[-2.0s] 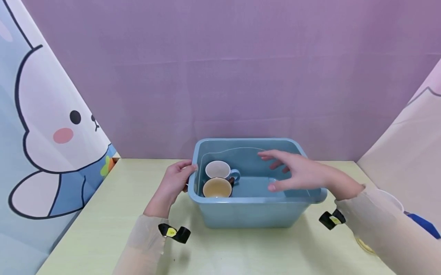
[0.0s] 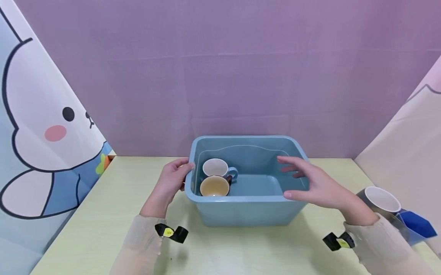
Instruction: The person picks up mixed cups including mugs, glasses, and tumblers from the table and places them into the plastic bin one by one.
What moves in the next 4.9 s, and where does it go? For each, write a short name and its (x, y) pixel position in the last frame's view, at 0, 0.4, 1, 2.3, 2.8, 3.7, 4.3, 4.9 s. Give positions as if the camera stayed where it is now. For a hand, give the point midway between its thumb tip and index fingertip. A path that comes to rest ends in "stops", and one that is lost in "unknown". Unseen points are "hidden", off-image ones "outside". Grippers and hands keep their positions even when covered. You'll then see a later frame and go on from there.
right hand: (280, 176) (284, 175) (290, 175) (306, 173) (315, 174) (337, 180) (349, 181) (356, 182)

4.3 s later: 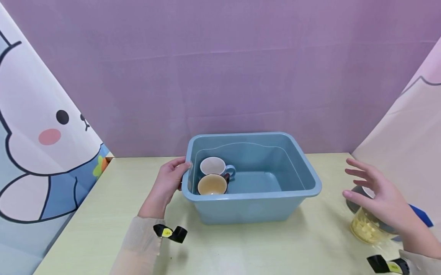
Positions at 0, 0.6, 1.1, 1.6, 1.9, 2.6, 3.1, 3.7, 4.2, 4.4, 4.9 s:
right hand: (345, 176) (352, 177) (358, 177) (364, 177) (368, 177) (376, 178) (377, 177) (374, 178) (371, 179) (371, 180) (369, 185)

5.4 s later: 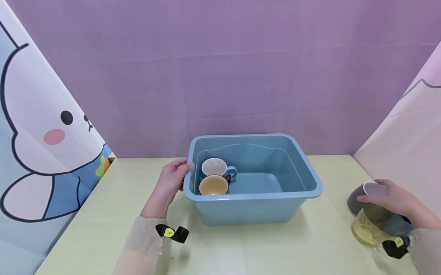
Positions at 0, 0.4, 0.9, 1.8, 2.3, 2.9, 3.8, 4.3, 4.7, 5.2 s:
dark gray mug with white interior: (369, 199) (369, 199) (369, 199) (368, 198) (367, 197) (369, 191) (363, 179) (356, 174) (351, 169) (345, 163)

